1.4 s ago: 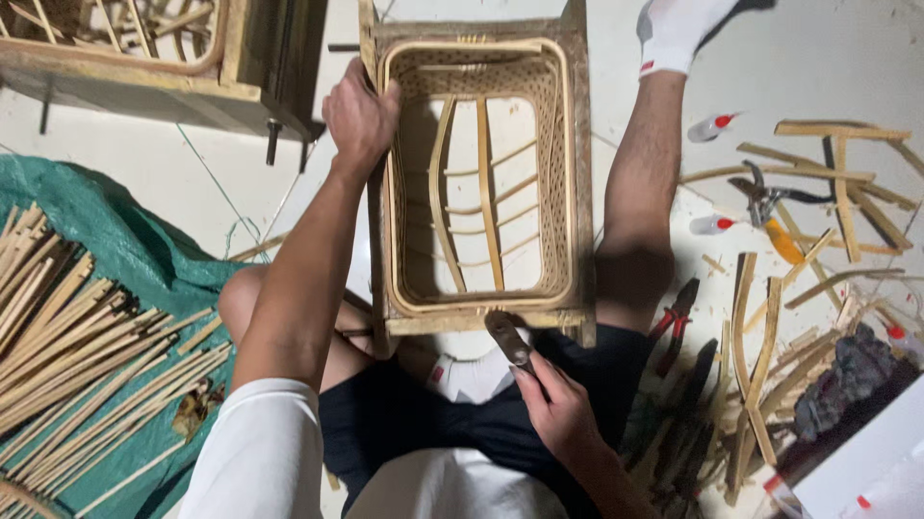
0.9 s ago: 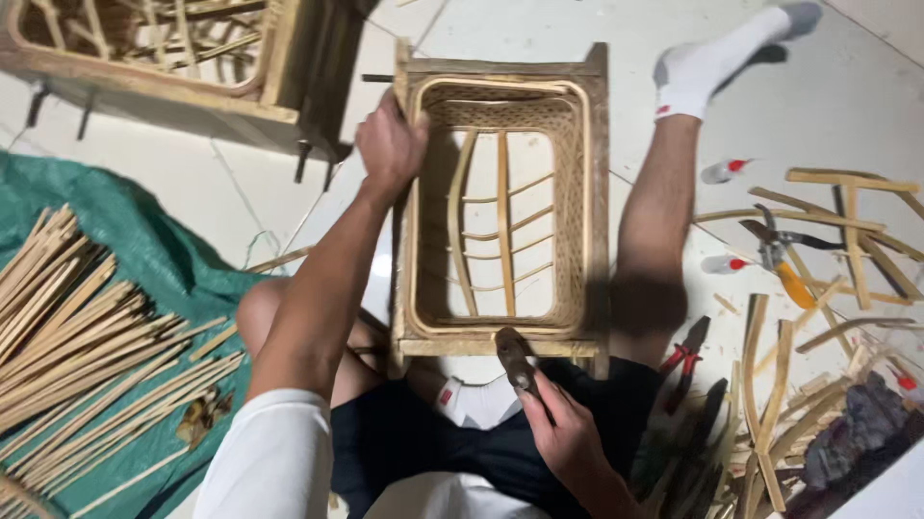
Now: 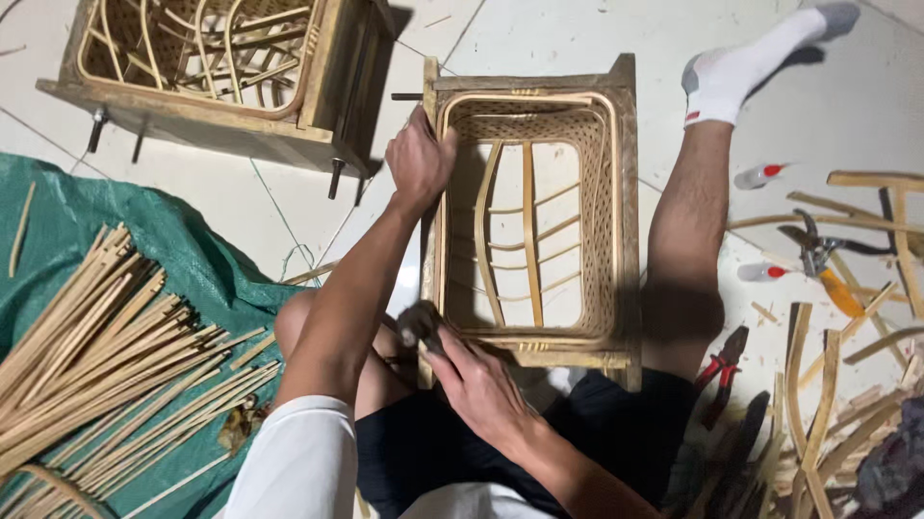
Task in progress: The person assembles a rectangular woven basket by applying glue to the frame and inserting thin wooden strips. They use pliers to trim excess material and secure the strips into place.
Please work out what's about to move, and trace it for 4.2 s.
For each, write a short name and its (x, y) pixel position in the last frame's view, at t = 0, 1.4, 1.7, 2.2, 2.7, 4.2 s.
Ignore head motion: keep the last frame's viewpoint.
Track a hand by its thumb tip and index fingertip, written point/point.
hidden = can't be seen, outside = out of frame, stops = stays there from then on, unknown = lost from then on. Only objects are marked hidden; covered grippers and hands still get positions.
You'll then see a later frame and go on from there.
small dark hammer: (429, 332) (710, 395) hidden hidden hidden hidden
left hand: (448, 125)/(432, 106) (453, 128)/(437, 110) (445, 132)/(424, 107) (449, 137)/(427, 111) (450, 138)/(432, 120) (520, 108)/(545, 89)
right hand: (435, 352)/(438, 320) (696, 422)/(697, 419) (704, 385)/(705, 371) (749, 317)/(751, 288) (602, 92)/(604, 87) (637, 164)/(679, 142)

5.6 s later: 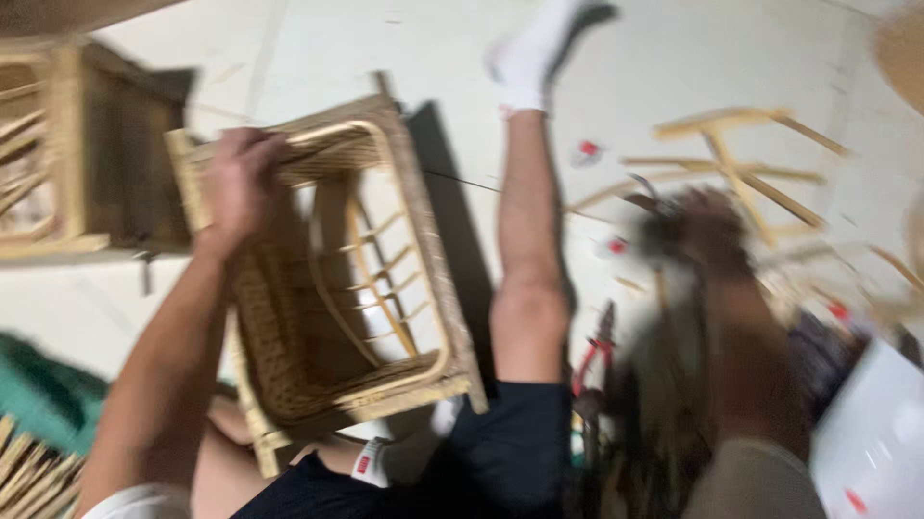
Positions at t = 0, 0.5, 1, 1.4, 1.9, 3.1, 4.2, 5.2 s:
pruning shears with orange and black handles: (667, 212) (751, 240) (379, 345) (306, 233) (309, 214) (491, 136) (469, 153) (469, 153)
left hand: (268, 160)/(279, 146) (259, 165)/(283, 139) (244, 173)/(277, 136) (248, 168)/(266, 132) (246, 174)/(267, 134) (240, 178)/(285, 134) (291, 169)/(271, 153) (296, 187)/(289, 175)
right hand: (667, 235)/(685, 196) (726, 261)/(765, 241) (400, 320)/(400, 295) (307, 253)/(312, 243) (304, 230)/(307, 221) (460, 146)/(483, 126) (300, 148)/(307, 159) (308, 157)/(320, 158)

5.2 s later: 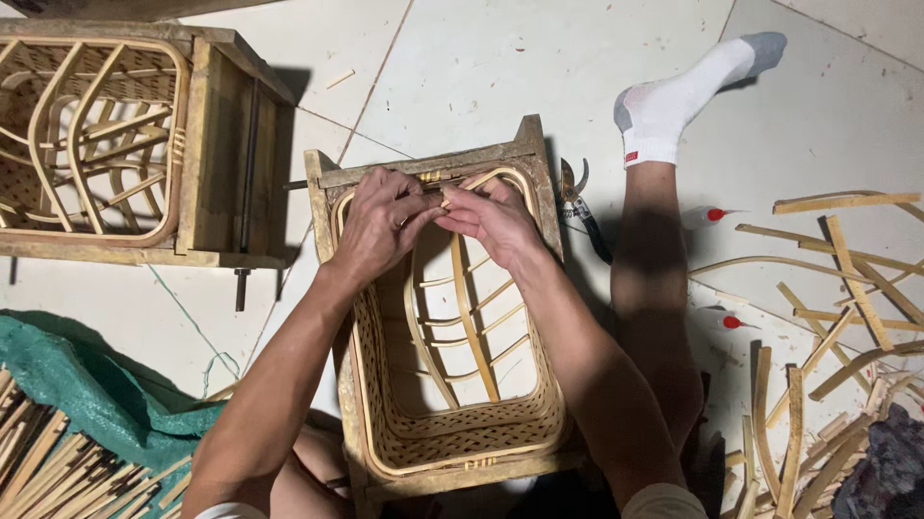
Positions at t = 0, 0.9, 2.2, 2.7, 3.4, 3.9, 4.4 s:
woven basket in wooden mold frame: (445, 320) (452, 318) (434, 306) (448, 310) (459, 308) (465, 286) (445, 290)
small dark hammer: hidden hidden hidden hidden hidden outside (678, 498)
left hand: (435, 214)/(430, 201) (448, 211)/(441, 187) (412, 211)/(401, 168) (411, 212)/(402, 189) (430, 205)/(422, 175) (436, 203)/(436, 173) (422, 203)/(417, 173)
right hand: (451, 186)/(457, 186) (514, 189)/(558, 145) (454, 491)/(424, 447) (455, 497)/(430, 439) (505, 240)/(542, 182) (707, 499)/(713, 482) (664, 498)/(692, 477)

